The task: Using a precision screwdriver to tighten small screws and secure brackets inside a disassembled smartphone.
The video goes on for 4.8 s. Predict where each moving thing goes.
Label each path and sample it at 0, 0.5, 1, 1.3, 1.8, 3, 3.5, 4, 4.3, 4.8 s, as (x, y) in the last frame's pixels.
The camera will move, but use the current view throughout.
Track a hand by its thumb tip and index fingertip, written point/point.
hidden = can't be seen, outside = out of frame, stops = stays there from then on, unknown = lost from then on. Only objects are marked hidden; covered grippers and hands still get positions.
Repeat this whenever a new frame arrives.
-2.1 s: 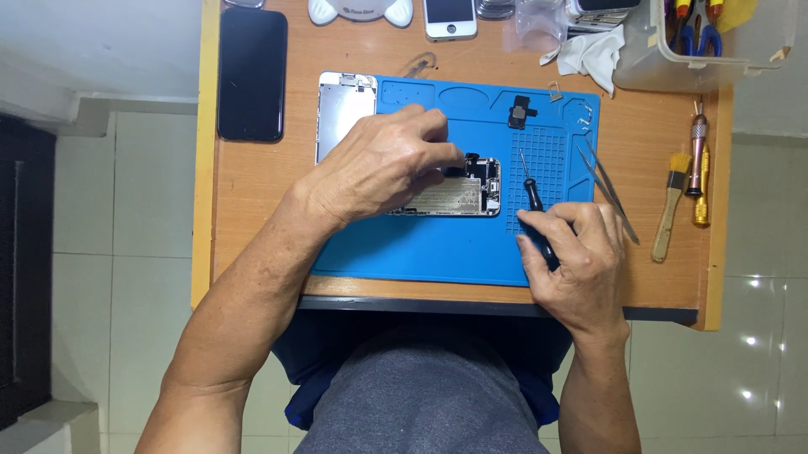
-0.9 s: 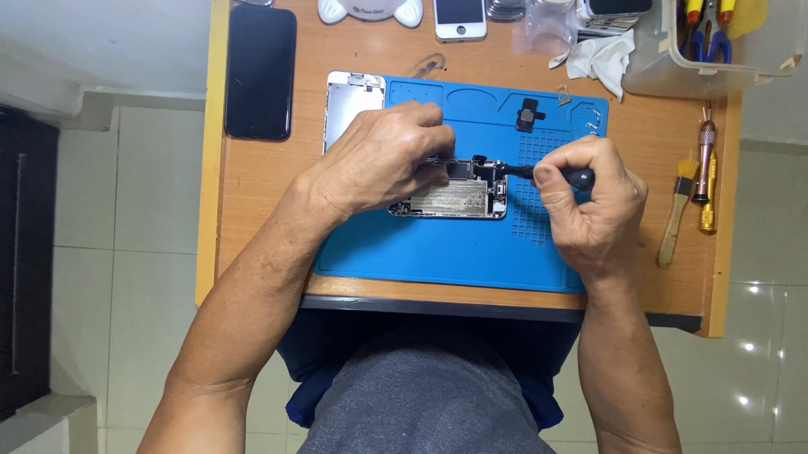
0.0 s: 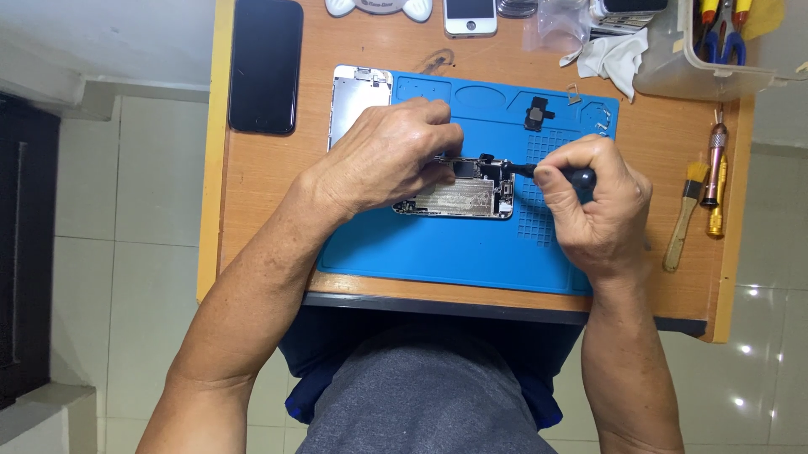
black precision screwdriver: (534, 172) (519, 140) (490, 154) (489, 156) (497, 156) (609, 213) (649, 243) stops
right hand: (549, 155)/(549, 167) (500, 135)/(545, 129) (509, 152)/(520, 142) (525, 156)/(524, 147) (507, 116)/(555, 145) (568, 226)/(567, 215) (552, 126)/(568, 110) (521, 135)/(543, 108) (546, 129)/(555, 109) (558, 126)/(551, 103)

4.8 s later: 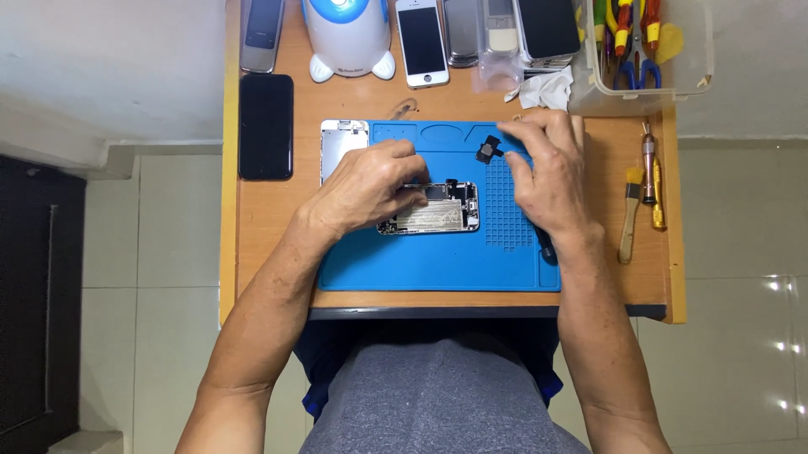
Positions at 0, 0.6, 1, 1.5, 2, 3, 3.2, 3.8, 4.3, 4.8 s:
small black and silver phone module: (489, 149) (490, 153) (494, 159) (506, 160) (506, 160) (459, 191) stops
left hand: (424, 198)/(421, 182) (426, 198)/(420, 184) (426, 199)/(420, 183) (425, 199)/(419, 183) (424, 199)/(419, 182) (424, 197)/(421, 181) (424, 198)/(422, 181) (428, 198)/(439, 195) stops
right hand: (510, 150)/(501, 133) (501, 164)/(490, 142) (500, 165)/(505, 150) (520, 147)/(513, 147) (519, 146)/(513, 144) (471, 193)/(470, 183) (470, 193)/(469, 183) (470, 195)/(468, 184) (477, 192)/(472, 185) (478, 199)/(474, 199)

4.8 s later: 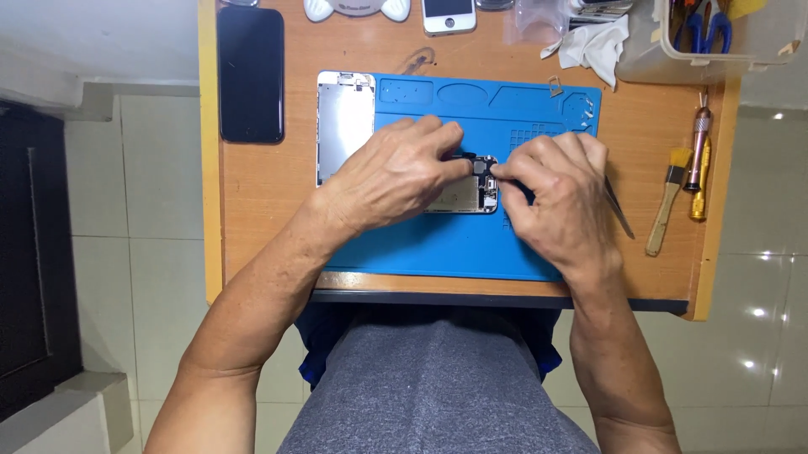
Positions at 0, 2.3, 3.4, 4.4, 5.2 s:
black precision screwdriver: (560, 207) (560, 207) (560, 207) (587, 76) (488, 81)
left hand: (455, 165)/(460, 172) (458, 188)/(454, 189) (446, 182)/(443, 189) (377, 93)/(352, 108) (358, 88)/(359, 90)

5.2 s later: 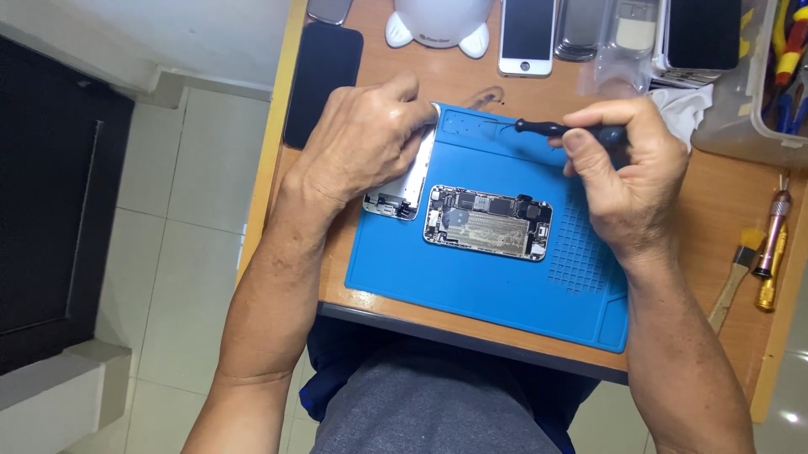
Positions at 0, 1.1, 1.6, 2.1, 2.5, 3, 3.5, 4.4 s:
black precision screwdriver: (559, 130) (551, 133) (559, 131) (537, 140) (527, 143) (525, 141) (567, 127) (571, 128)
left hand: (423, 117)/(423, 118) (422, 118)/(411, 127) (421, 120)/(428, 114) (422, 118)/(426, 114) (429, 116)/(422, 117) (438, 115)/(431, 115) (463, 108)/(463, 119) (478, 119)/(481, 133)
right hand: (568, 126)/(574, 119) (558, 133)/(567, 124) (565, 129)/(571, 123) (543, 142)/(548, 133) (532, 146)/(536, 133) (531, 147)/(536, 131) (589, 122)/(588, 116) (595, 120)/(592, 115)

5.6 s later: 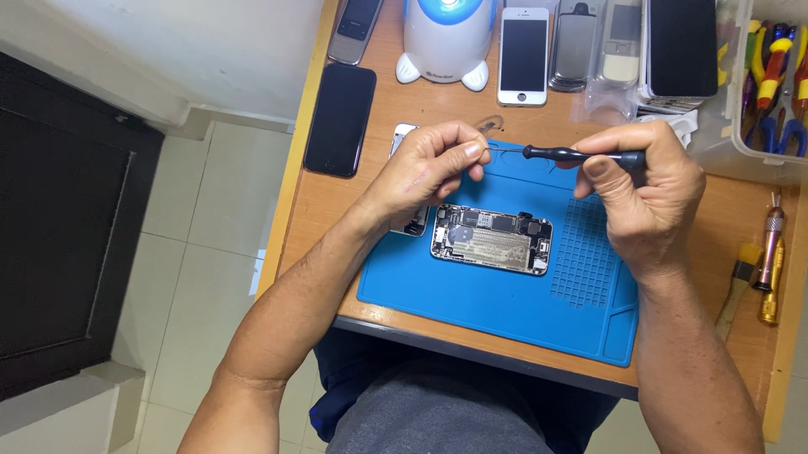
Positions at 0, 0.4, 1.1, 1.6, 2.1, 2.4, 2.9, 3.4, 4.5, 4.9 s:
black precision screwdriver: (568, 155) (568, 158) (567, 159) (575, 160) (622, 215) (601, 216) (585, 215) (575, 214) (571, 218) (552, 230)
left hand: (482, 145)/(486, 160) (483, 145)/(485, 164) (481, 146)/(485, 165) (477, 142)/(486, 159) (505, 224)/(495, 221) (498, 216)/(491, 220) stops
right hand: (590, 154)/(588, 146) (591, 156)/(589, 148) (588, 158)/(585, 148) (599, 159)/(598, 151) (634, 197)/(635, 197) (608, 208)/(611, 205) (581, 212)/(584, 209) (574, 212)/(577, 210) (573, 214)/(577, 214) (560, 224)/(578, 239)

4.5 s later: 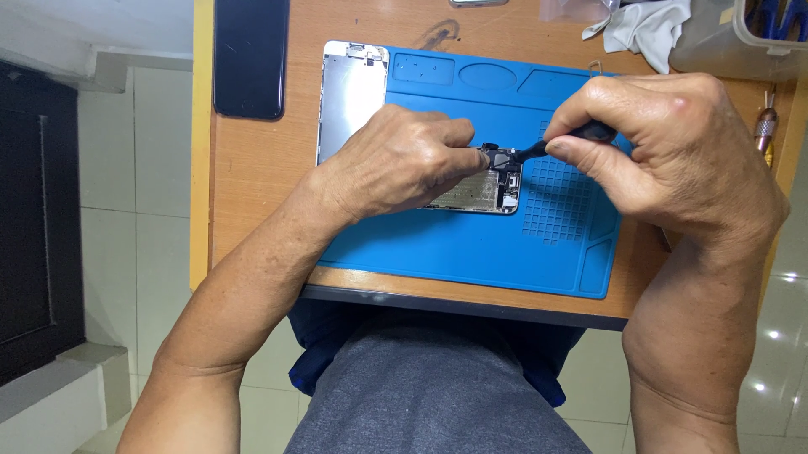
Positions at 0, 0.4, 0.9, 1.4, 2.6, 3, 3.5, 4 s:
black precision screwdriver: (552, 146) (529, 163) (529, 160) (540, 154) (543, 155) (545, 153) (564, 151) (553, 145)
left hand: (469, 155)/(470, 160) (466, 151)/(464, 159) (461, 153)/(459, 160) (491, 175)/(495, 156) (471, 156)/(502, 148) (471, 158)/(503, 149) (470, 155)/(503, 147) (465, 161)/(498, 128)
right hand: (553, 141)/(558, 141) (539, 155)/(559, 171) (516, 163)/(560, 157) (523, 152)/(575, 159) (532, 160)/(555, 153) (515, 164)/(565, 153) (518, 145)/(591, 160) (531, 148)/(568, 136)

